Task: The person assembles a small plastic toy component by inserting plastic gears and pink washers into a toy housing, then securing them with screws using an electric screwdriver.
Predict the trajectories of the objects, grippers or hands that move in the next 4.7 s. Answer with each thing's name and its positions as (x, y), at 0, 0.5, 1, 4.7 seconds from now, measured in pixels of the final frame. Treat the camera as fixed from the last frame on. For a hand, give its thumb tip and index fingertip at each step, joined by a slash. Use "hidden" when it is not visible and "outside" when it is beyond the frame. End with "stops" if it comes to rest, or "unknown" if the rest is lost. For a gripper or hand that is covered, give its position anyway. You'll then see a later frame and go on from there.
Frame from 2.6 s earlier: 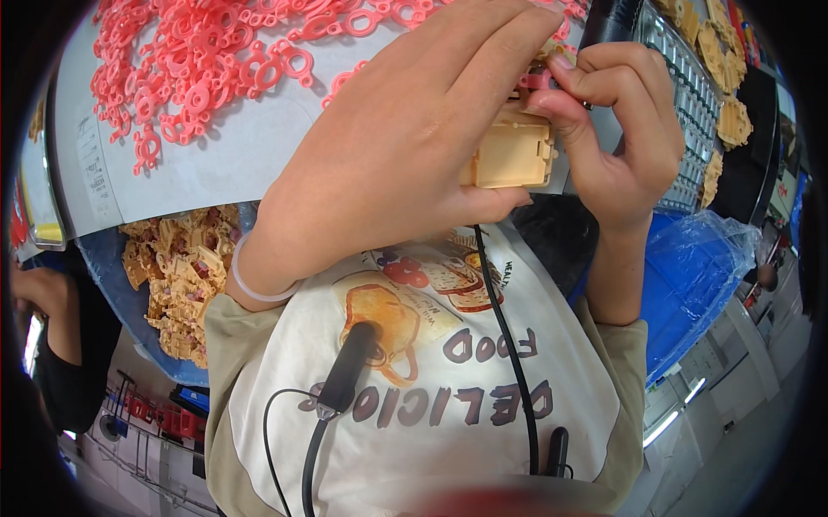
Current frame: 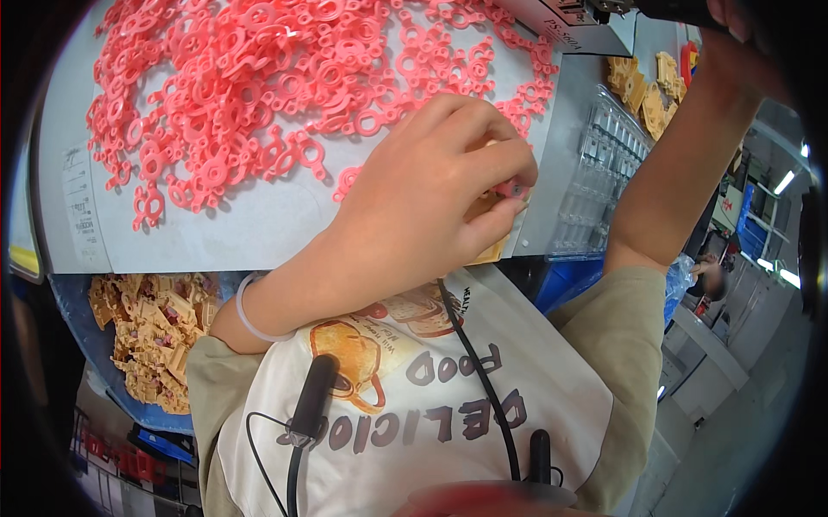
black electric screwdriver: hidden hidden (706, 212) (731, 158)
left hand: (507, 199)/(510, 183) (511, 192)/(512, 178) (510, 190)/(511, 168) (504, 184)/(506, 160)

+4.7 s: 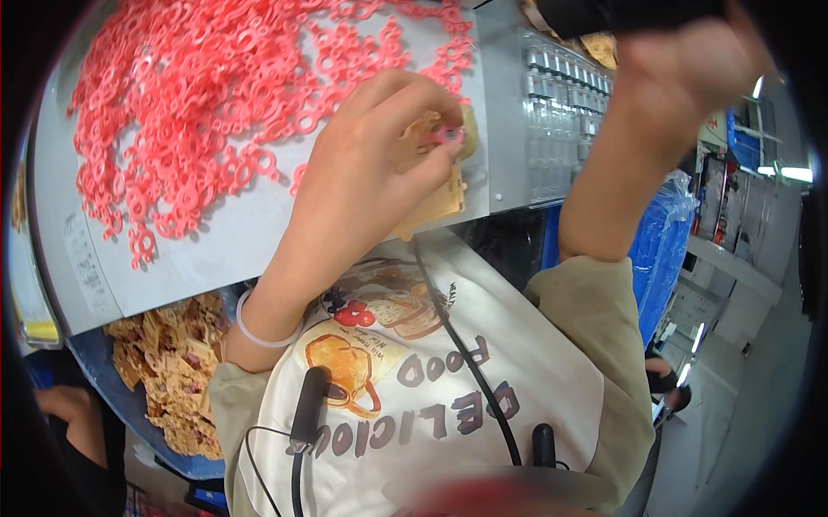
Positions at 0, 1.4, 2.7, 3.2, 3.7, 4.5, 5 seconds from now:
black electric screwdriver: (634, 13) (583, 124) (588, 205) (635, 176) (611, 215) (624, 182) (648, 189)
tan plastic toy housing: (435, 171) (442, 176) (440, 106) hidden hidden hidden hidden
left hand: (447, 141)/(441, 119) (462, 143)/(453, 118) (448, 150)/(458, 125) (452, 175)/(464, 128) (445, 169)/(458, 132) (443, 170)/(455, 129) (450, 162)/(458, 128)

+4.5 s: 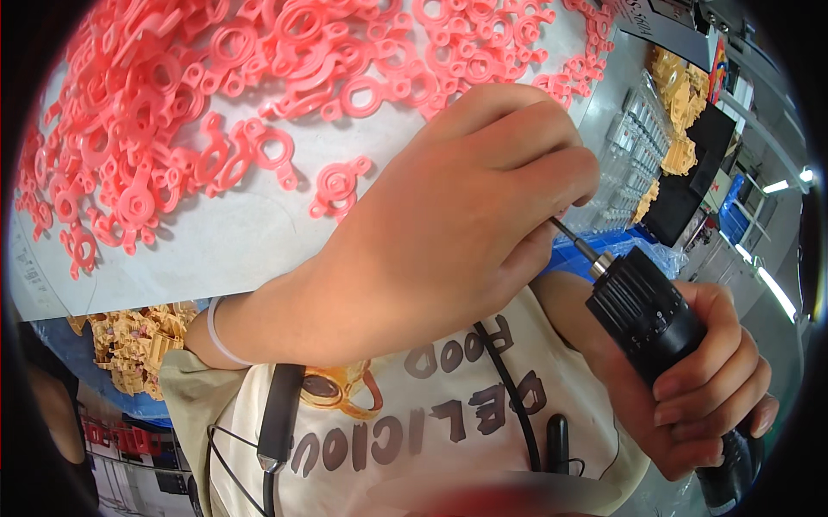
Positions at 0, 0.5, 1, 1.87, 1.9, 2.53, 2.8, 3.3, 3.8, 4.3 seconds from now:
black electric screwdriver: (678, 364) (685, 368) (682, 375) hidden hidden hidden hidden hidden (793, 332) (785, 260)
tan plastic toy housing: hidden hidden hidden (560, 171) (565, 175) (567, 181) (601, 197) (589, 229) (591, 200) (584, 203)
left hand: (517, 219)/(568, 200) (531, 218)/(576, 207) (519, 229)/(571, 212) (615, 152)/(624, 94) (623, 153)/(624, 89) (633, 163)/(626, 102) (627, 254)/(664, 119) (583, 269)/(667, 158) (581, 229)/(640, 120) (580, 223)/(623, 130)
right hand: (720, 463)/(745, 416) (748, 424)/(748, 389) (766, 375)/(743, 353) unknown

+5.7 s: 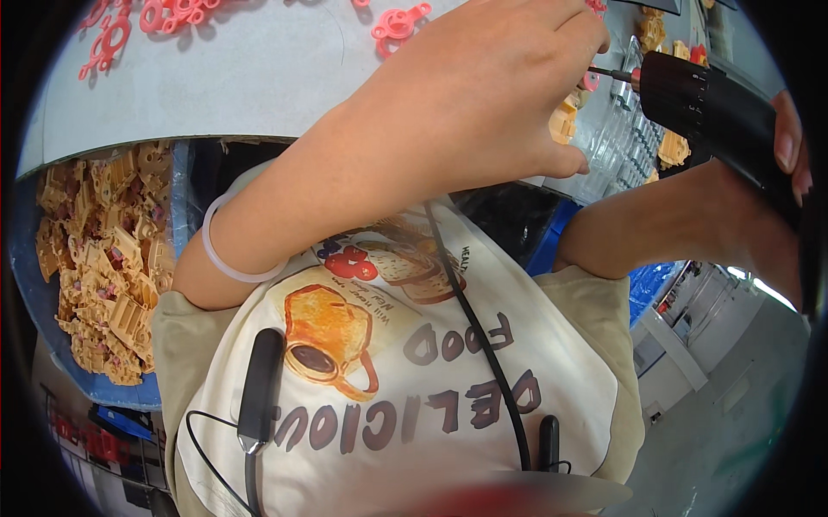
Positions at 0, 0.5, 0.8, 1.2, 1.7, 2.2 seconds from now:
black electric screwdriver: (731, 127) (728, 108) (723, 84) (716, 69) (727, 79) hidden
tan plastic toy housing: (564, 116) (570, 109) (571, 101) (571, 102) (568, 91) (563, 89)
left hand: (576, 125)/(587, 51) (572, 129)/(597, 37) (585, 137)/(595, 32) (583, 146)/(595, 41) (581, 140)/(593, 37) (568, 154)/(604, 37)
right hand: (793, 197)/(789, 161) (789, 189)/(783, 158) (780, 167)/(773, 140) (781, 146)/(774, 123) unknown

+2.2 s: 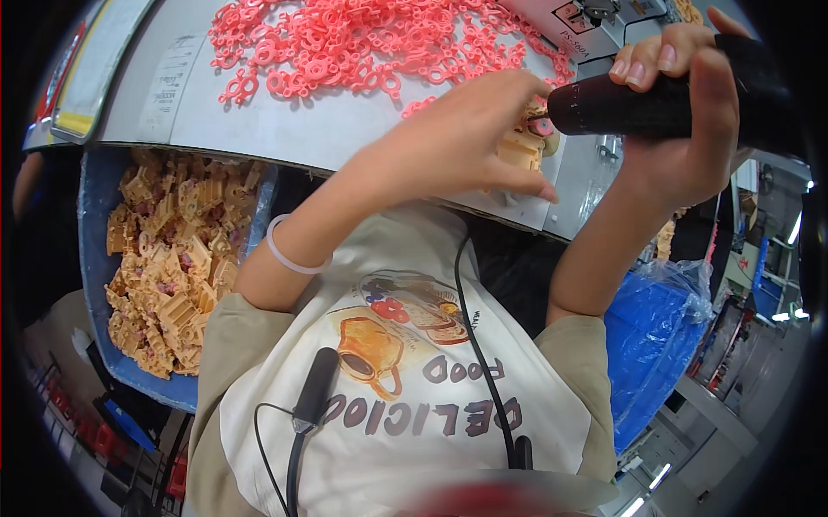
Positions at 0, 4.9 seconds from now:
left hand: (537, 189)/(544, 97) (632, 78)/(603, 85)

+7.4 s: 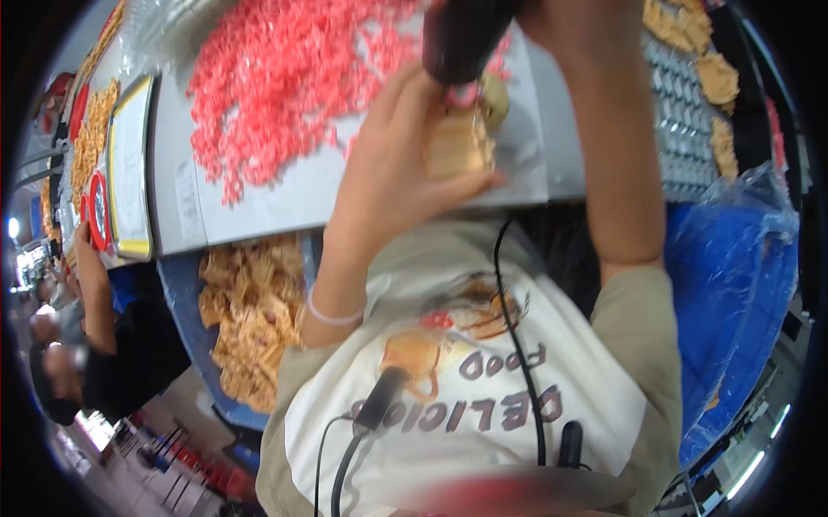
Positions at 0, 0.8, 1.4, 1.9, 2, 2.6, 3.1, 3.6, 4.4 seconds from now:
black electric screwdriver: (468, 28) outside outside outside outside outside (571, 41) (645, 73) (712, 86)
tan plastic toy housing: (457, 137) (470, 145) (471, 148) (476, 151) stops
left hand: (491, 179)/(459, 73) (500, 183)/(452, 77) (499, 186)/(458, 79) (502, 191)/(465, 80) (502, 192)/(467, 80) (499, 197)/(462, 82) (496, 191)/(460, 68) (491, 187)/(462, 68) (492, 193)/(463, 72)
right hand: outside outside outside outside outside (531, 10)/outside (674, 16)/(655, 48) unknown

